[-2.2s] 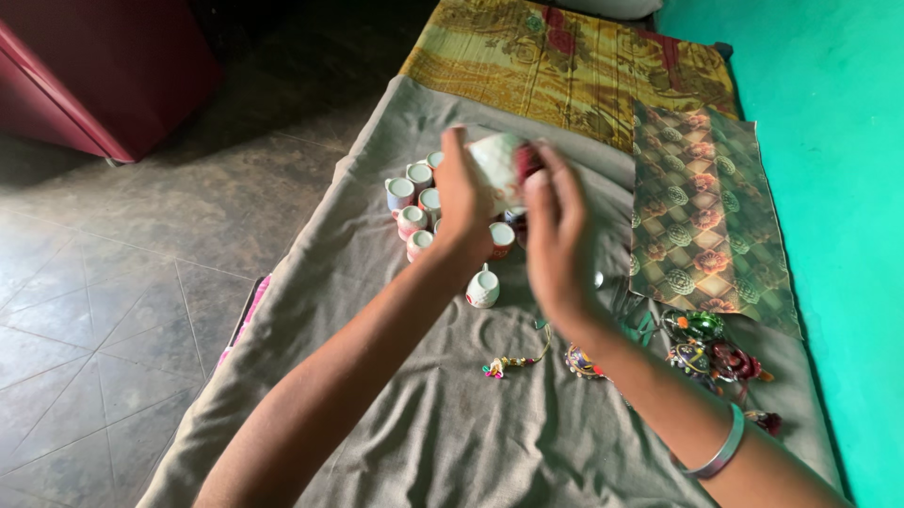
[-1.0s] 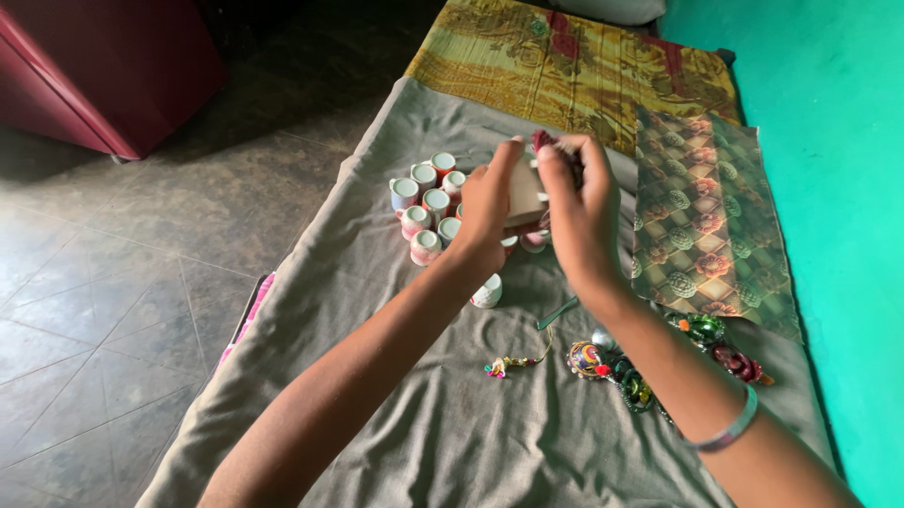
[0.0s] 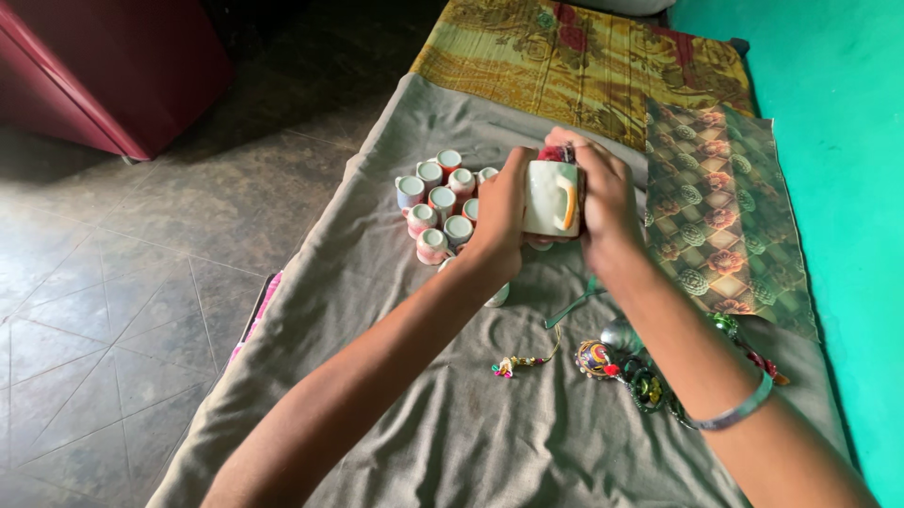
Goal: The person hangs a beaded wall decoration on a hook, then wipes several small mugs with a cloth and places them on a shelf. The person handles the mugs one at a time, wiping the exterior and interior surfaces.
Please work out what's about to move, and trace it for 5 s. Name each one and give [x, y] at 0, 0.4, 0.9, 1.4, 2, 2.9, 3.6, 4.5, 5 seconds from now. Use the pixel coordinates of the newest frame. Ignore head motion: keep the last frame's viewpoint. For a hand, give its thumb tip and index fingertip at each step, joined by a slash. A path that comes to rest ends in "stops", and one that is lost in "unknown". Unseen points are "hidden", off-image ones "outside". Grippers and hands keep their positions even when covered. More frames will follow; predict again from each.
white mug with orange handle: [551, 198] [556, 208] [549, 204] [539, 195] [519, 175] [558, 200] [546, 223] [636, 275] [616, 291]
maroon patterned cloth: [559, 154] [569, 165] [568, 168] [567, 160] [527, 230] [563, 250] [552, 274] [658, 278] [631, 277]
left hand: [520, 152]/[543, 176] [529, 157]/[548, 183] [530, 161]/[550, 183] [520, 147]/[540, 170] [491, 132]/[515, 153] [554, 170]/[554, 170] [527, 175]/[539, 185] [645, 280]/[632, 241] [604, 251]/[612, 276]
right hand: [580, 137]/[550, 133] [584, 144]/[556, 130] [588, 156]/[559, 145] [577, 169]/[556, 152] [566, 172]/[533, 165] [604, 173]/[578, 161] [575, 206]/[549, 209] [676, 243]/[655, 251] [655, 253]/[634, 256]

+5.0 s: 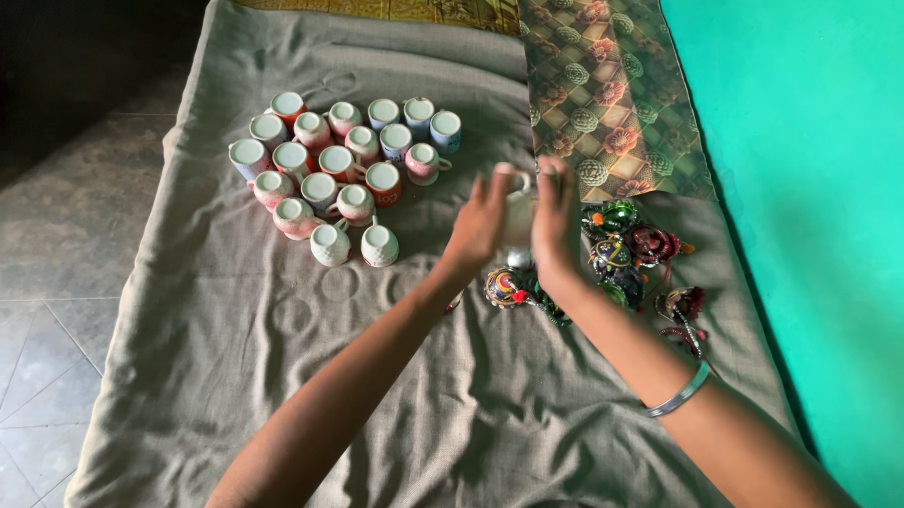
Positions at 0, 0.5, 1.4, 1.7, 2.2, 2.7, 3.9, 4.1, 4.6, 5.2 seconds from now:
white mug with orange handle: [518, 214] [464, 226] [414, 269] [406, 268] [406, 268] [406, 268] [406, 268] [406, 268] [406, 268] [424, 274]
maroon patterned cloth: [529, 199] [489, 212] [496, 244] [498, 233] [448, 254] [468, 243] [464, 218] [457, 226] [488, 240] [478, 230]
small beaded tassel ornament: [453, 303] [453, 303] [453, 303] [439, 303] [431, 222] [444, 210] [426, 201] [424, 203] [423, 317] [413, 322]
left hand: [495, 174]/[513, 198] [457, 180]/[480, 205] [427, 287]/[414, 252] [438, 313]/[438, 289] [423, 196]/[450, 208] [453, 184]/[473, 193] [423, 162]/[443, 169] [424, 172]/[438, 178] [439, 305]/[432, 287] [433, 295]/[407, 259]
right hand: [549, 164]/[530, 170] [456, 246]/[454, 210] [492, 234]/[489, 231] [488, 238]/[497, 219] [452, 256]/[455, 237] [465, 229]/[466, 217] [460, 210]/[459, 196] [447, 234]/[444, 218] [476, 231]/[478, 222] [471, 225]/[473, 208]

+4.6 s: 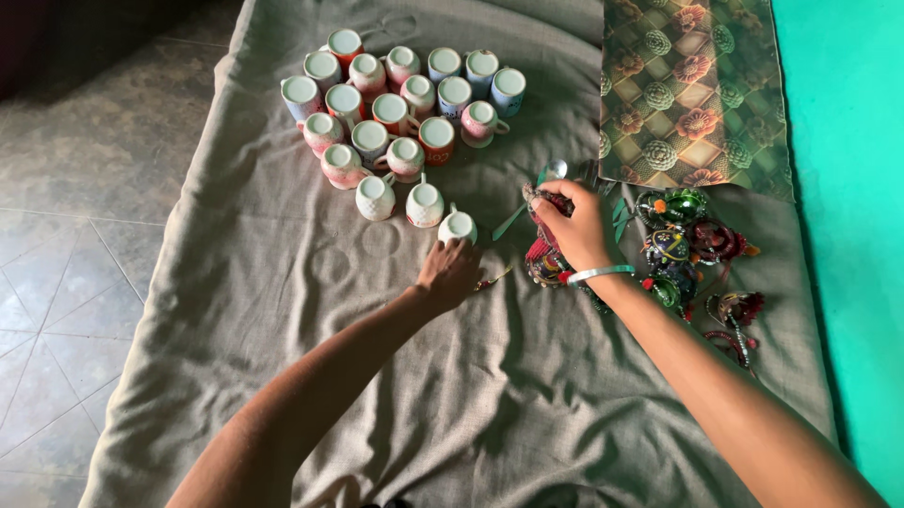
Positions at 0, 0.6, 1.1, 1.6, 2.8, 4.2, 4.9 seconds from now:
white mug with orange handle: [458, 229] [471, 239] [545, 192] [606, 156] [586, 109] [587, 140] [575, 130]
maroon patterned cloth: [548, 214] [540, 202] [557, 162] [627, 110] [622, 117] [597, 190] [574, 201]
left hand: [479, 273]/[475, 254] [476, 262]/[456, 221] [565, 213]/[531, 178] [610, 182]/[581, 143] [589, 84]/[557, 103] [549, 87]/[569, 115] [551, 85]/[554, 89]
right hand: [537, 203]/[541, 194] [534, 195]/[538, 177] [565, 142]/[547, 150] [650, 108]/[606, 115] [641, 82]/[622, 72] [623, 74]/[588, 84] [673, 77]/[618, 66]

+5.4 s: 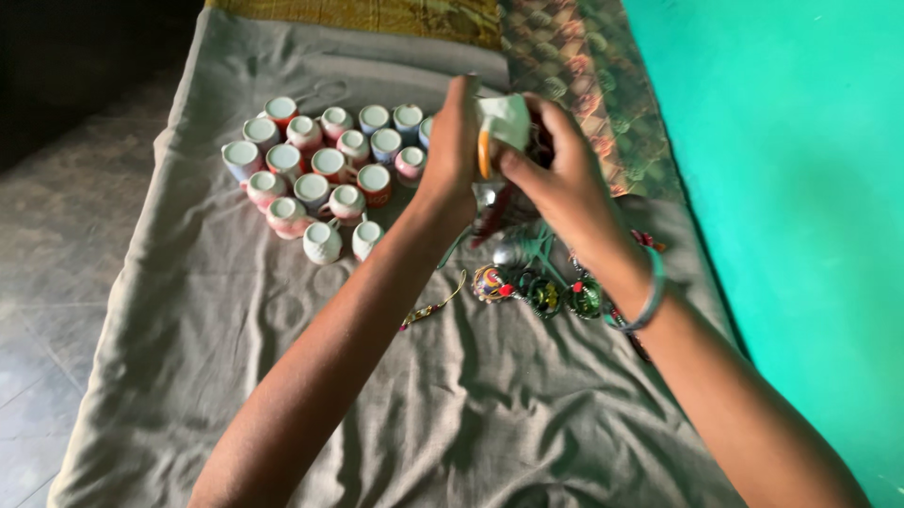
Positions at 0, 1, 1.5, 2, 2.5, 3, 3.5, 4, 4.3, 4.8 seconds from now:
white mug with orange handle: [501, 131] hidden outside outside outside outside outside outside outside outside
maroon patterned cloth: [525, 167] outside outside outside outside outside outside outside outside outside
left hand: [469, 81]/[501, 107] outside outside outside outside outside outside outside outside outside
right hand: [499, 153]/[510, 99] outside outside outside outside outside unknown

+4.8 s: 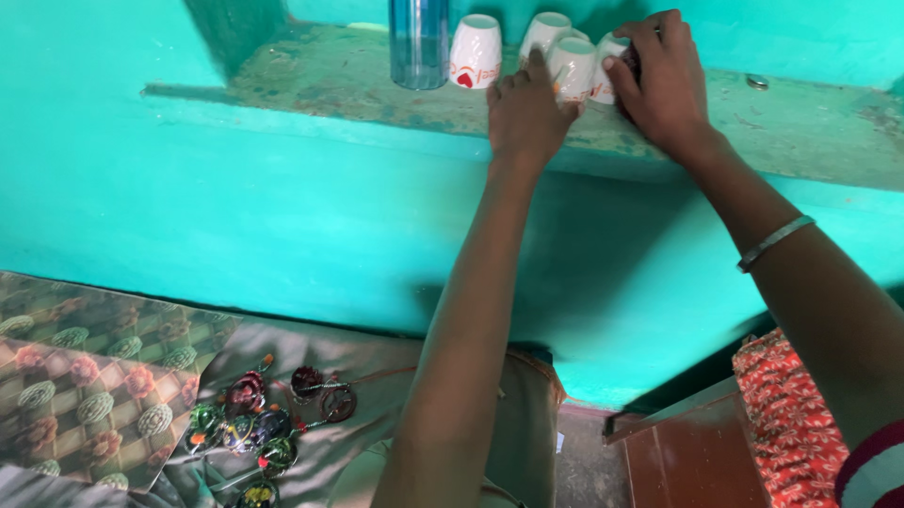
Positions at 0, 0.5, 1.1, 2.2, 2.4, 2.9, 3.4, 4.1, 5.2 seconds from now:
white mug with orange handle: [571, 69] [572, 47] [575, 48] [496, 56] hidden hidden hidden hidden hidden
maroon patterned cloth: [630, 62] [622, 44] [620, 46] outside outside outside outside outside outside
left hand: [580, 107]/[529, 47] [569, 95]/[531, 19] [576, 99]/[568, 21] [88, 249]/outside outside outside outside outside outside
right hand: [614, 68]/[625, 37] [605, 47]/[614, 13] [605, 52]/[604, 20] [14, 206]/outside outside outside outside outside outside

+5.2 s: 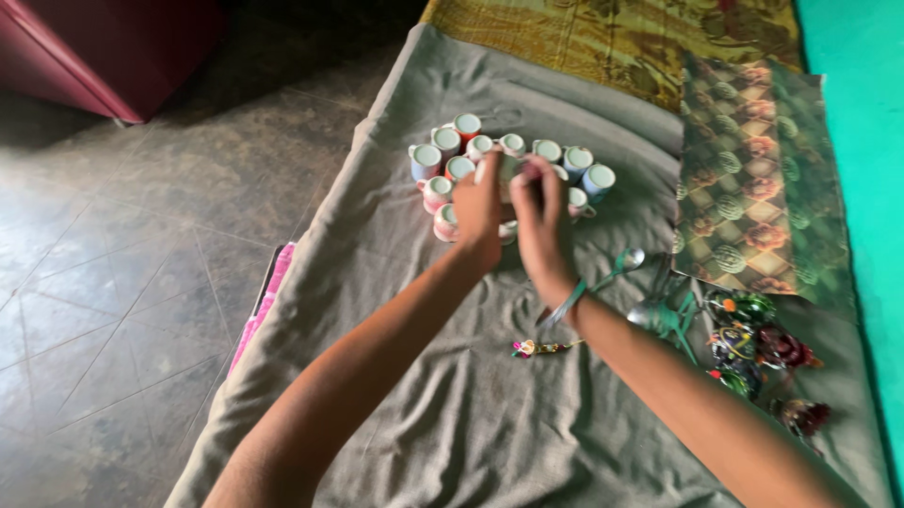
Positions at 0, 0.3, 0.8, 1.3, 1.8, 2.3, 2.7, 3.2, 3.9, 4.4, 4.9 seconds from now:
maroon patterned cloth: [530, 181] [526, 183] [591, 181] [582, 166] [578, 170] [593, 154] [604, 156] [664, 74] [848, 32] [815, 33] [736, 81]
white mug with red lettering: [501, 175] [502, 173] [570, 177] [559, 184] [553, 185] [572, 189] [582, 190] [613, 105] [780, 32] [754, 59] [721, 81]
left hand: [494, 152]/[506, 167] [514, 151]/[497, 159] [601, 202]/[556, 138] [582, 210]/[559, 142] [569, 215]/[544, 144] [585, 217]/[564, 149] [594, 214]/[570, 147] [597, 60]/[600, 83] [780, 3]/[760, 3] [746, 29]/[730, 25] [726, 55]/[665, 33]
right hand: [522, 184]/[524, 165] [541, 160]/[526, 144] [604, 148]/[587, 146] [575, 165]/[570, 143] [565, 165]/[560, 152] [570, 147]/[567, 136] [580, 151]/[577, 138] [640, 77]/[658, 48] [857, 2]/outside [824, 11]/outside [794, 52]/[774, 36]

